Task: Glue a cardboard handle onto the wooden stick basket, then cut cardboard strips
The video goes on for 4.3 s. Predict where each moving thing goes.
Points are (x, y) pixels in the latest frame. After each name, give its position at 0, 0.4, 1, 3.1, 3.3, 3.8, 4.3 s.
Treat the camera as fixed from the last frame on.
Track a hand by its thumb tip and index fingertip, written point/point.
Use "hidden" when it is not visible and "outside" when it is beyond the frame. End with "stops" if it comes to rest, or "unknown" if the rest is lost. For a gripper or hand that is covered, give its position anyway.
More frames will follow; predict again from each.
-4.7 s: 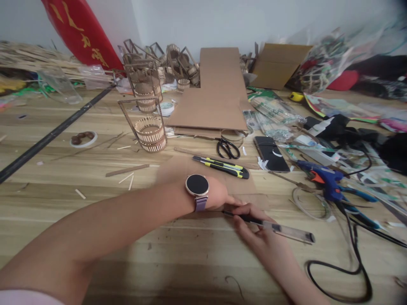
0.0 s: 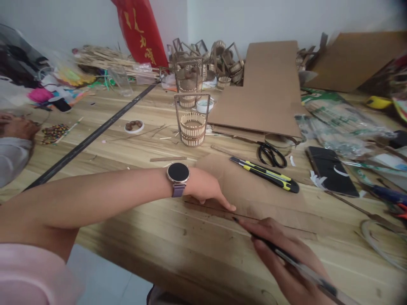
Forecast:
black and clear pen: (293, 262) (271, 233) (272, 234) (217, 221) (215, 221) (236, 222) (310, 244)
left hand: (214, 205)/(230, 211) (208, 201)/(230, 209) (200, 203)/(234, 211) (224, 210)/(229, 207) (220, 211)/(230, 209) (195, 194)/(223, 210) (195, 193)/(232, 209)
right hand: (255, 238)/(240, 223) (258, 219)/(249, 213) (260, 219)/(252, 216) (197, 210)/(191, 207) (196, 209)/(189, 208) (212, 212)/(209, 212) (284, 235)/(281, 236)

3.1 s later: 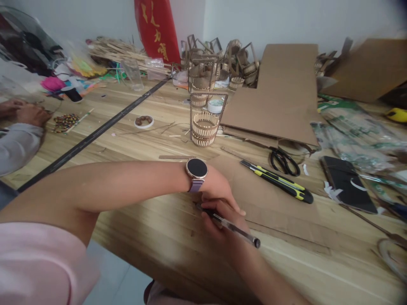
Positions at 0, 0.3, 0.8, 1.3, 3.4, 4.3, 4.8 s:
black and clear pen: (231, 227) (229, 227) (252, 230) (338, 263) hidden (260, 171) (260, 171)
yellow and black utility knife: (278, 182) (278, 182) (278, 182) (278, 182) (278, 182) (329, 178) (346, 226)
wide straight-edged cardboard strip: (259, 218) (259, 218) (260, 217) (258, 216) (257, 214) (259, 189) (256, 183)
left hand: (234, 215)/(238, 211) (230, 215)/(239, 214) (205, 196)/(232, 215) (204, 195)/(241, 215) (204, 193)/(241, 215) (244, 192)/(242, 191) (238, 237)/(244, 227)
right hand: (207, 212)/(201, 209) (206, 211)/(198, 210) (223, 216)/(219, 215) (300, 248)/(296, 248) unknown

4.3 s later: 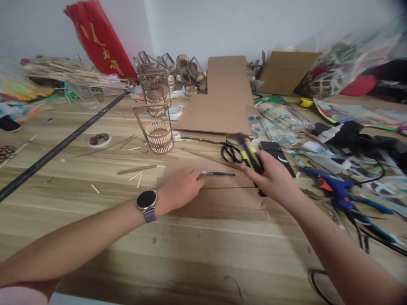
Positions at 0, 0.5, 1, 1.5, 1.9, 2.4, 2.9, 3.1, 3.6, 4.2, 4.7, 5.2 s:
yellow and black utility knife: (252, 159) (268, 193) (262, 206) (252, 216) (255, 212) (233, 213) (230, 213) (229, 212) (226, 212) (229, 213) (242, 216) (252, 205)
small cardboard sheet with marked lines: (213, 193) (210, 193) (209, 192) (206, 189) (207, 190) stops
left hand: (199, 187)/(200, 186) (198, 229)/(203, 218) (179, 216)/(195, 208) (196, 228)/(201, 215) (201, 232)/(203, 213) (200, 232)/(204, 213) (201, 233)/(205, 214) (198, 224)/(204, 213) (201, 186)/(199, 167) unknown
right hand: (241, 167)/(246, 163) (261, 171)/(252, 175) (249, 190)/(249, 189) (239, 204)/(239, 202) (239, 205)/(241, 212) (225, 212)/(226, 212) (229, 210)/(226, 214) (235, 210)/(223, 213) (229, 205)/(221, 213) (236, 210)/(225, 213) (248, 213)/(236, 215) (243, 207)/(243, 208)

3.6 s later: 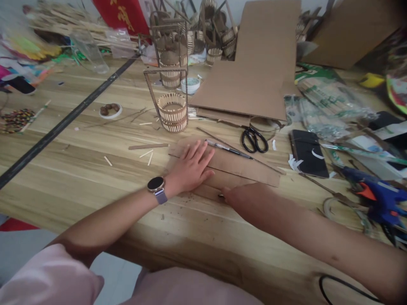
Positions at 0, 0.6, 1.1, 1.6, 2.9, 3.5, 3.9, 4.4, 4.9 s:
yellow and black utility knife: (237, 202) (239, 203) (254, 208) (269, 200) (288, 222) (271, 204) (251, 206) (246, 205) (254, 208)
right hand: (241, 196)/(230, 201) (249, 201)/(234, 201) (260, 206)/(246, 205) (258, 201)/(256, 201) (281, 220)/(267, 218) (262, 206)/(259, 206) (242, 204)/(243, 203) (246, 202)/(241, 203) (266, 207)/(245, 201)

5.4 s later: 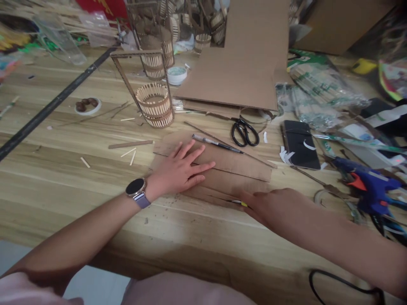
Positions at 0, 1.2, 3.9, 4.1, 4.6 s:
yellow and black utility knife: (253, 208) (251, 208) (310, 225) (251, 210) (252, 208)
right hand: (251, 203)/(240, 200) (263, 205)/(243, 200) (292, 218)/(296, 219) (248, 205)/(248, 205) (247, 204)/(245, 203)

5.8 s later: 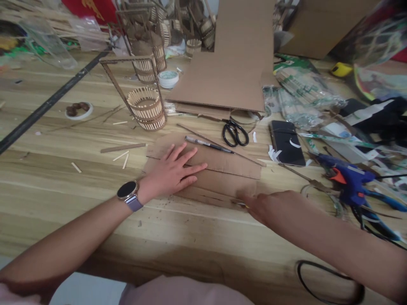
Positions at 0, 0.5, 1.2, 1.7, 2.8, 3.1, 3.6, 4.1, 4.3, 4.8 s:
yellow and black utility knife: (267, 212) (294, 218) (194, 189) (191, 190) (204, 193) (215, 195) (236, 200) (249, 200) (226, 198) (196, 199)
small cardboard sheet with marked lines: (203, 175) (203, 175) (203, 175) (203, 175) (203, 175) (203, 175) (203, 175) (202, 174) (209, 176) (214, 174)
left hand: (196, 178)/(206, 165) (196, 178)/(206, 163) (177, 165)/(181, 149) (179, 165)/(181, 149) (179, 166)/(181, 149) (178, 166)/(181, 150) (178, 165)/(181, 149) (155, 180)/(156, 181) (167, 191)/(168, 194) (172, 205)/(178, 180)

